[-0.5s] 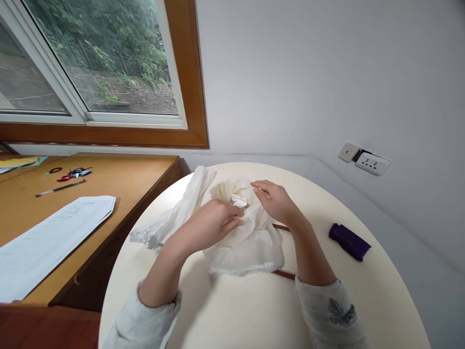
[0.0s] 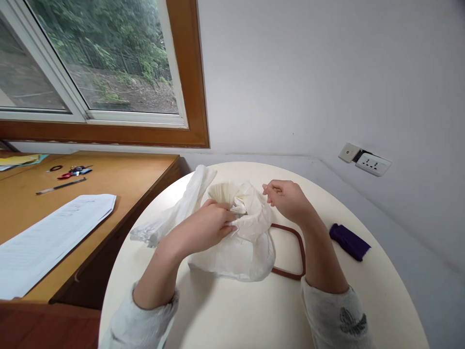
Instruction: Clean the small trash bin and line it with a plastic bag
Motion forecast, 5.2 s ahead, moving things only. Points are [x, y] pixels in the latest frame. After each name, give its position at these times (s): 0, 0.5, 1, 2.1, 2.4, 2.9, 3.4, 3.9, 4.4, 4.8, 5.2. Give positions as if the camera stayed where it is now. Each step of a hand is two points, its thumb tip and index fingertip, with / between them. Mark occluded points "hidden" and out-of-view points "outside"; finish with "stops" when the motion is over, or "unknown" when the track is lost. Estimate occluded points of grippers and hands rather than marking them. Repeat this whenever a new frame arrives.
small bin lined with a white plastic bag: [238, 231] [242, 237] [246, 246] [230, 245] [230, 245] [229, 249] [227, 246] [222, 245] [225, 244] [225, 246] [226, 248]
brown square bin rim ring: [286, 251] [286, 251] [286, 251] [286, 251] [286, 251] [286, 251] [286, 251] [286, 251] [284, 253] [304, 251] [275, 198]
left hand: [236, 226]/[226, 237] [234, 235]/[223, 249] [226, 242]/[221, 254] [212, 198]/[220, 189] [212, 196]/[213, 197] [211, 203]/[218, 187] [207, 201]/[205, 176] [205, 199]/[203, 174] [206, 198]/[205, 177] [207, 197]/[207, 178] [209, 180]/[214, 178]
right hand: [266, 188]/[265, 199] [258, 187]/[252, 192] [260, 187]/[258, 192] [252, 193]/[240, 188] [252, 193]/[246, 204] [249, 193]/[259, 212] [258, 192]/[261, 172] [251, 244]/[252, 213] [292, 281]/[285, 270] [319, 278]/[311, 271] [290, 234]/[284, 226]

